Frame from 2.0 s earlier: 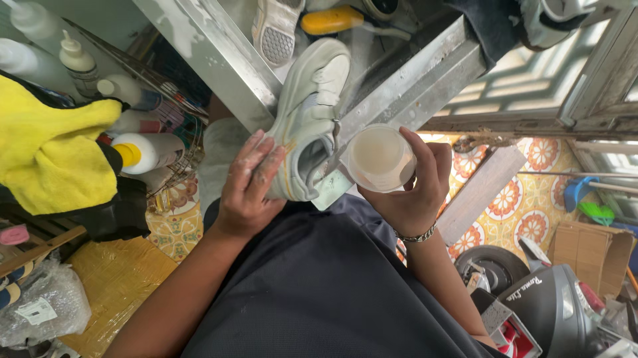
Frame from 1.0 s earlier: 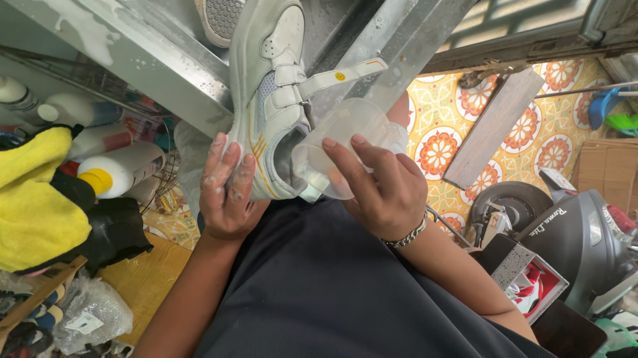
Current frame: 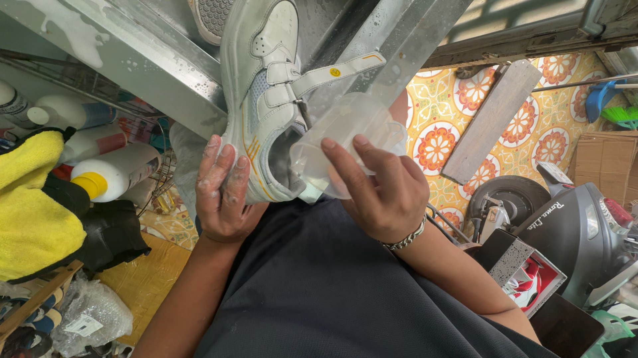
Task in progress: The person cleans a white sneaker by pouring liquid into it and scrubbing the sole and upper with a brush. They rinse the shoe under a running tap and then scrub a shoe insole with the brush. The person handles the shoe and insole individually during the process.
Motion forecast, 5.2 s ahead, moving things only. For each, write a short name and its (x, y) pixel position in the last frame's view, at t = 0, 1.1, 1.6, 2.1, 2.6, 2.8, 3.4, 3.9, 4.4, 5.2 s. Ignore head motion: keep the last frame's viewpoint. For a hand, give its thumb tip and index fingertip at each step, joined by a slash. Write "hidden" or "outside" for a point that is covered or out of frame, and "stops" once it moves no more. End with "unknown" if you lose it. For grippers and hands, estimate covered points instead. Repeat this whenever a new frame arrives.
white sneaker with velcro strap: (263, 99) (261, 102) (259, 103) (259, 102) (260, 101) (263, 104) (262, 102) (260, 103) (232, 102) outside
clear plastic measuring jug: (346, 144) (350, 133) (363, 123) (362, 117) (349, 136) (348, 148) (348, 147) (341, 142) (362, 142) (373, 129)
left hand: (274, 170)/(243, 156) (265, 164)/(237, 151) (263, 166)/(234, 150) (265, 166)/(233, 147) (265, 163)/(232, 147) (265, 162)/(237, 149) (265, 162)/(235, 149) (265, 165)/(234, 149) (244, 166)/(180, 134) (40, 47)/outside
right hand: (337, 166)/(330, 142) (335, 148)/(345, 124) (346, 133)/(371, 106) (348, 129)/(369, 97) (333, 151)/(363, 115) (336, 164)/(356, 135) (336, 168)/(346, 141) (337, 168)/(331, 139) (339, 159)/(392, 105) (350, 154)/(404, 93)

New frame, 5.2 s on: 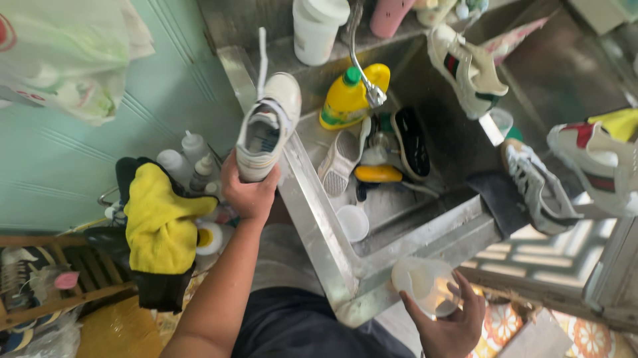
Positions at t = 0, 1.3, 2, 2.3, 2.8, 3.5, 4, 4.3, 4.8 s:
white sneaker with velcro strap: (267, 125) (239, 69) (261, 123) stops
clear plastic measuring jug: (426, 285) (282, 38) (279, 38) (279, 38) (279, 38) (279, 38) hidden hidden hidden
black shoe with cream ribbed sole: (411, 142) (411, 142) (411, 142) (408, 130) (388, 166) (355, 214) (317, 188) stops
left hand: (275, 163)/(241, 146) (282, 117)/(234, 105) (314, 141)/(265, 128) (349, 194)/(327, 171) (355, 193)/(358, 173) (352, 205)/(360, 170) (299, 185)/(288, 171) (303, 190)/(305, 179) (292, 201)/(295, 174)
right hand: (403, 296)/(453, 271) (266, 50)/(302, 28) (381, 136)/(385, 134) (405, 152)/(415, 129) (394, 149)/(401, 156) (373, 191)/(372, 196) (353, 146)/(352, 142) (350, 148)/(352, 147) (356, 144)/(359, 142)

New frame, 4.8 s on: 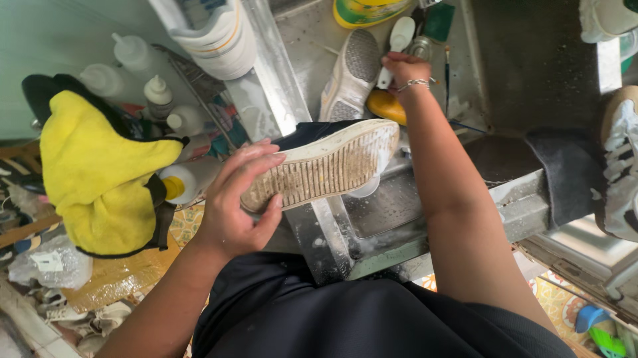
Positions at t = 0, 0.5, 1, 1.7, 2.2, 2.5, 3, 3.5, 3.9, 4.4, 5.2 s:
black shoe with cream ribbed sole: (321, 162) (322, 156) (321, 155) (324, 155) (330, 175) (367, 214) (374, 213) (372, 209) (370, 205) stops
white scrubbing brush: (397, 48) (465, 67) (389, 167) (420, 186) (449, 203) (396, 231) (379, 246) (378, 255) (385, 237) (357, 251) (359, 244)
left hand: (275, 197)/(280, 159) (272, 179)/(270, 158) (274, 191)/(273, 161) (278, 182)/(279, 162) (305, 239)/(293, 201) (356, 285)/(352, 254) (363, 289)/(358, 262) (371, 288)/(354, 257) (368, 284)/(355, 251) (372, 285)/(354, 251) (370, 278)/(351, 241)
right hand: (384, 57)/(388, 52) (445, 93)/(444, 80) (380, 177)/(386, 167) (360, 176)/(346, 147) (443, 242)/(463, 215) (398, 271)/(412, 243) (377, 277)/(394, 263) (378, 287)/(394, 267) (384, 266)/(402, 251) (360, 286)/(374, 262) (361, 279)/(378, 257)

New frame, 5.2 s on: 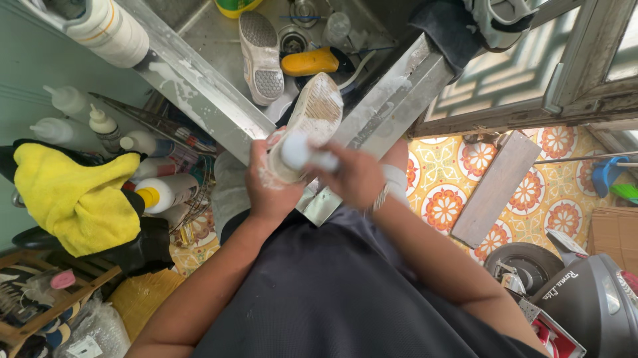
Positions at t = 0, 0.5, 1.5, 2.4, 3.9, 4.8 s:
black shoe with cream ribbed sole: (308, 125) (326, 148) stops
white scrubbing brush: (305, 154) (342, 148) (376, 115) (354, 129) (321, 142) (366, 138)
left hand: (316, 166)/(280, 138) (322, 196)/(288, 162) stops
right hand: (310, 171)/(315, 148) (346, 166)/(357, 146) (368, 125)/(381, 108) (354, 145)/(367, 132) (342, 145)/(343, 123) (365, 148)/(373, 129)

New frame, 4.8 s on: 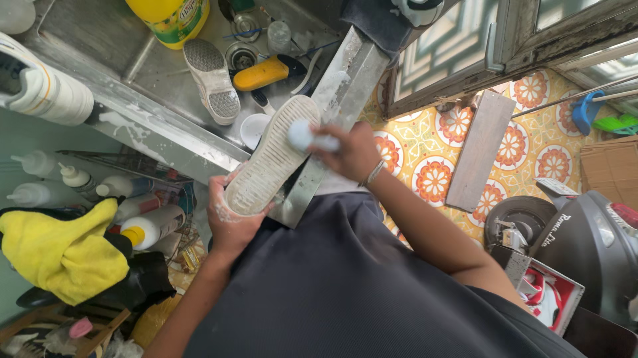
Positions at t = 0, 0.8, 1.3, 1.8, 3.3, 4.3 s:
black shoe with cream ribbed sole: (272, 156) (279, 157) (284, 146) (281, 135) (283, 130) (286, 132)
white scrubbing brush: (310, 137) (300, 167) (305, 148) (313, 145) (307, 148) (281, 159)
left hand: (275, 201)/(237, 179) (286, 205)/(245, 177) (285, 192)/(251, 168) (283, 182)/(249, 162) (300, 184)/(253, 162) (298, 183)/(255, 158)
right hand: (311, 147)/(315, 128) (304, 181)/(305, 159) (308, 159)/(314, 138) (310, 166)/(313, 143) (311, 170)/(305, 152) (294, 164)/(287, 142)

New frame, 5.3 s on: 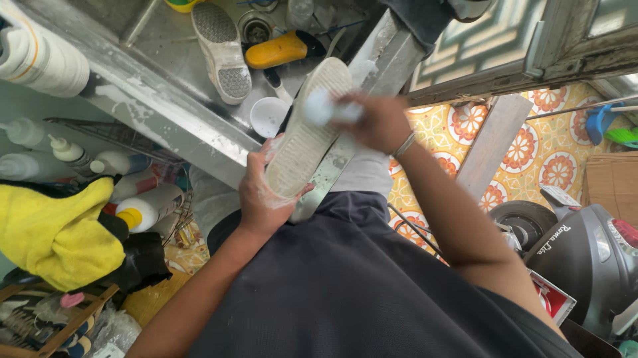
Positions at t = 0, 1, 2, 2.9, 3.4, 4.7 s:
black shoe with cream ribbed sole: (306, 129) (317, 129) (177, 154) (284, 111) (286, 120) (295, 127)
white scrubbing brush: (329, 109) (382, 124) (270, 134) (292, 130) (300, 90) (326, 82)
left hand: (316, 187)/(274, 153) (340, 115)/(315, 80) (187, 154)/(125, 109) (242, 44)/(275, 50) (242, 57)/(274, 61) (259, 78)/(286, 73)
right hand: (330, 133)/(334, 111) (397, 116)/(377, 122) (270, 129)/(272, 127) (299, 137)/(309, 110) (301, 104)/(308, 77) (317, 111)/(326, 82)

